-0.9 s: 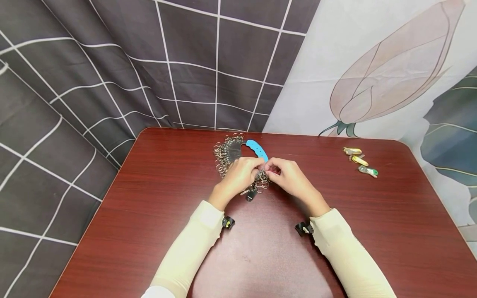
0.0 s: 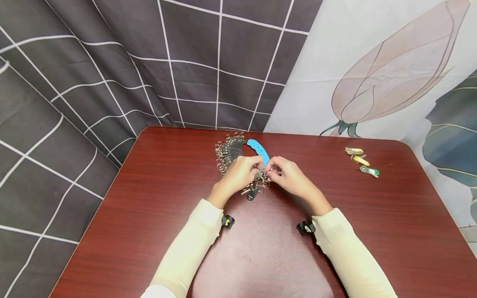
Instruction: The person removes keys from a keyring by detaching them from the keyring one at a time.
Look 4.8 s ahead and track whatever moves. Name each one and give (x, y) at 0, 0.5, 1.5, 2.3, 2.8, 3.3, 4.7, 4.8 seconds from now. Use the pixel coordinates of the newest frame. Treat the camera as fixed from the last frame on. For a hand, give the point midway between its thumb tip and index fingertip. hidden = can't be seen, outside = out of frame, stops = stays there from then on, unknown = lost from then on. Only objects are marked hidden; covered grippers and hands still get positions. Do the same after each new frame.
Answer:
left hand: (259, 170) (261, 172) (264, 171) (266, 175) stops

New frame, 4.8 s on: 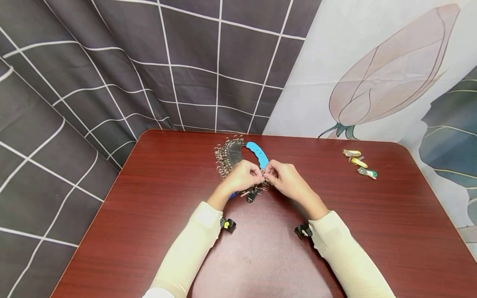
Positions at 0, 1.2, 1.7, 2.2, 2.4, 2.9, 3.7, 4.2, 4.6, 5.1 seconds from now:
key with red tag: (269, 175) (276, 173) (285, 165) (293, 158) (298, 153) (326, 150) (370, 167) (377, 181) (365, 184) (361, 186)
left hand: (266, 180) (268, 184) (266, 194) (268, 190) (270, 186) (267, 182) (247, 196) (244, 204) (246, 198) (244, 195)
right hand: (269, 175) (279, 168) (289, 159) (300, 151) (306, 148) (335, 144) (379, 162) (385, 174) (368, 176) (360, 177)

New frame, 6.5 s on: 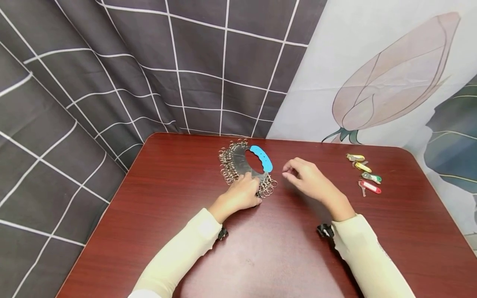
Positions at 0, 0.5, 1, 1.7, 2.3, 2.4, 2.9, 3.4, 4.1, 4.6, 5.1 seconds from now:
key with black tag: hidden hidden (254, 198) (255, 191) (262, 191) (266, 193) (267, 186) (271, 187) (267, 189) stops
left hand: (261, 198) (259, 199) (261, 189) (260, 183) (263, 185) (264, 185) (264, 183) (266, 183) (263, 180) unknown
right hand: (287, 174) (273, 175) (270, 180) (262, 190) (261, 186) (264, 186) (268, 182) stops

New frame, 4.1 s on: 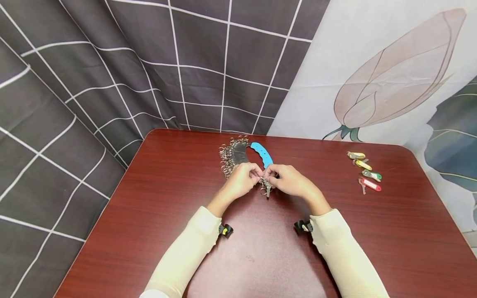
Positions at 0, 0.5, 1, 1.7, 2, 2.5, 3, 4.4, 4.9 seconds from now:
key with black tag: (268, 186) (267, 187) (267, 186) (266, 185) (267, 184) (267, 180) (267, 179) hidden (267, 176)

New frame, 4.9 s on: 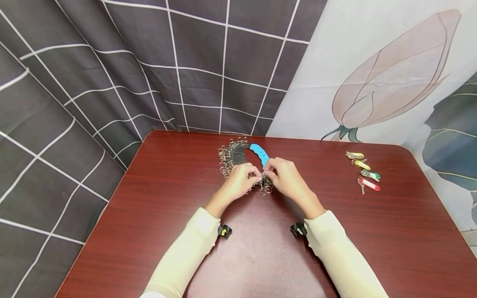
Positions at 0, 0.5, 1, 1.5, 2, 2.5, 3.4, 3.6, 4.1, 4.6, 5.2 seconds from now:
key with black tag: (266, 177) (267, 174) (276, 165) (284, 158) (290, 158) (312, 158) (359, 181) (368, 187) (382, 197) (369, 195) (366, 201)
left hand: (264, 179) (264, 181) (263, 194) (261, 199) (267, 185) (260, 178) (242, 192) stops
right hand: (269, 174) (272, 167) (282, 158) (292, 152) (299, 150) (322, 152) (371, 176) (380, 181) (389, 193) (368, 190) (349, 185)

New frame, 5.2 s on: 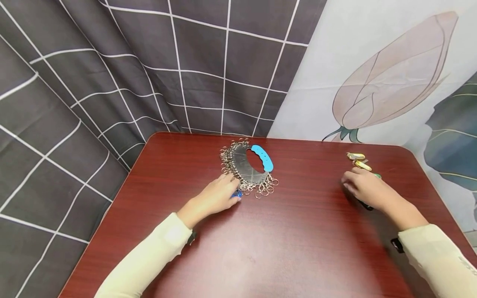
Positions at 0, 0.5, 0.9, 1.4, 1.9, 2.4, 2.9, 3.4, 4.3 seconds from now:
key with dark blue tag: (237, 195) hidden hidden hidden (240, 199) (249, 200) (262, 191) (266, 186) (269, 180)
left hand: (242, 194) (245, 194) (247, 191) (246, 194) (249, 191) (252, 190) (259, 187) (257, 178) (264, 182)
right hand: (349, 185) (318, 176) unknown

